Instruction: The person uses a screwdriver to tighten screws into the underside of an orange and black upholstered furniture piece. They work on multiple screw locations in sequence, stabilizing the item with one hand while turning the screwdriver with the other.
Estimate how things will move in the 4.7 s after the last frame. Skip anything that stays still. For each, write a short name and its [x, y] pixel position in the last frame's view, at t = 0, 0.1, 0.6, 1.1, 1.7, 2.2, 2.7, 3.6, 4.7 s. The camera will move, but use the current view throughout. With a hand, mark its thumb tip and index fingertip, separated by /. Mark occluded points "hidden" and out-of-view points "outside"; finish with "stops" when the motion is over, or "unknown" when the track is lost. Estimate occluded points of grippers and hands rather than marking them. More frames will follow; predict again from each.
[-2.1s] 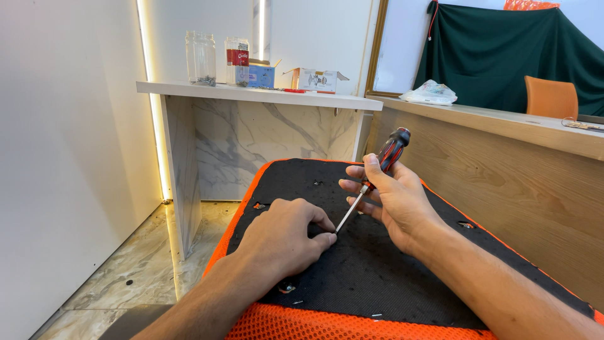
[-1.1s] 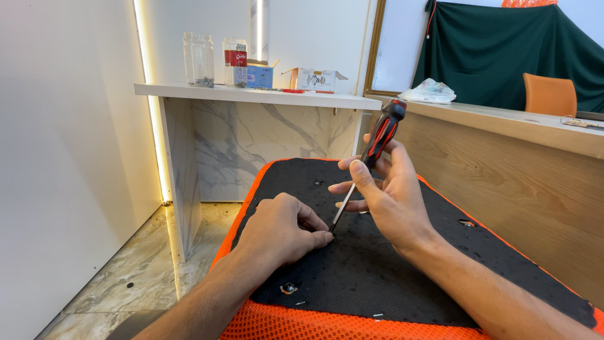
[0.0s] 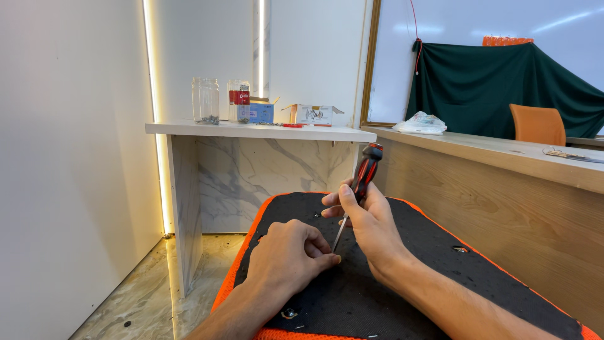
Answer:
red and black screwdriver: [360, 186] [353, 186] [355, 187] [355, 185] [367, 189] [356, 193] [343, 190] [341, 190] [345, 194]
right hand: [345, 184]/[339, 188] [355, 178]/[337, 179] [367, 177]/[337, 182] [369, 175]/[343, 175] [382, 175]/[351, 174] [369, 178]/[345, 180] [354, 180]/[333, 181] [343, 183]/[333, 194] [356, 185]/[337, 190]

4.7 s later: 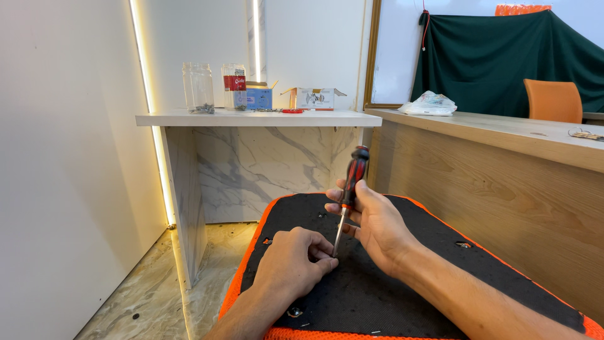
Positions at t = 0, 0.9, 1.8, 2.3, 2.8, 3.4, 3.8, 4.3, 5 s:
red and black screwdriver: [350, 191] [349, 190] [366, 198] [352, 193] [352, 190] [366, 195] [360, 194] [358, 194] [354, 193]
left hand: [333, 266]/[330, 255] [332, 265]/[328, 254] [331, 265]/[327, 255] [332, 265]/[328, 254] [330, 264]/[328, 254] [335, 271]/[317, 256] [335, 271]/[312, 253] [335, 270]/[312, 251] unknown
right hand: [362, 181]/[341, 187] [353, 178]/[342, 188] [366, 179]/[355, 185] [367, 179]/[345, 186] [356, 182]/[345, 188] [354, 187]/[346, 192] [353, 184]/[340, 192] [346, 186]/[341, 180] [358, 179]/[347, 186]

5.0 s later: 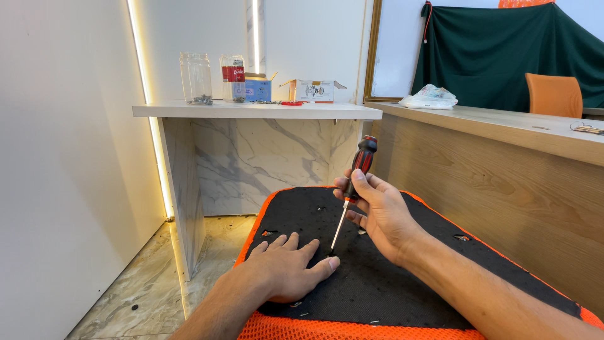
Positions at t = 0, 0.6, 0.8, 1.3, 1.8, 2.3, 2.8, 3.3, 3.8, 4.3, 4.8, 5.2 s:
red and black screwdriver: [354, 184] [369, 189] [355, 183] [361, 184] [371, 189] [368, 193] [356, 186] [366, 187] [365, 188] [392, 186] [401, 191] [402, 204]
right hand: [358, 170]/[347, 177] [360, 175]/[350, 181] [358, 172]/[344, 180] [347, 175]/[342, 183] [356, 174]/[348, 186] [370, 173]/[354, 183] [364, 176]/[348, 177] [358, 171]/[351, 181] [359, 174]/[354, 181] [400, 169]/[385, 175] [414, 180]/[394, 184] [426, 175]/[404, 190]

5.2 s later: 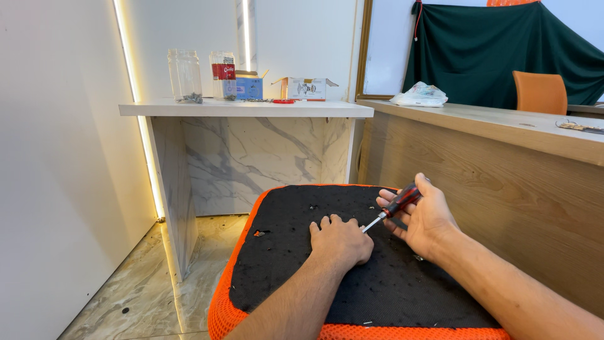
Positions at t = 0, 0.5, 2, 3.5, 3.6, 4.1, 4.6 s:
red and black screwdriver: [396, 204] [394, 191] [396, 192] [399, 194] [394, 200] [397, 191] [404, 206]
right hand: [420, 175]/[398, 189] [408, 164]/[403, 167] [413, 162]/[393, 163] [412, 165]/[405, 170] [417, 168]/[402, 180] [413, 164]/[404, 167] [423, 172]/[412, 182]

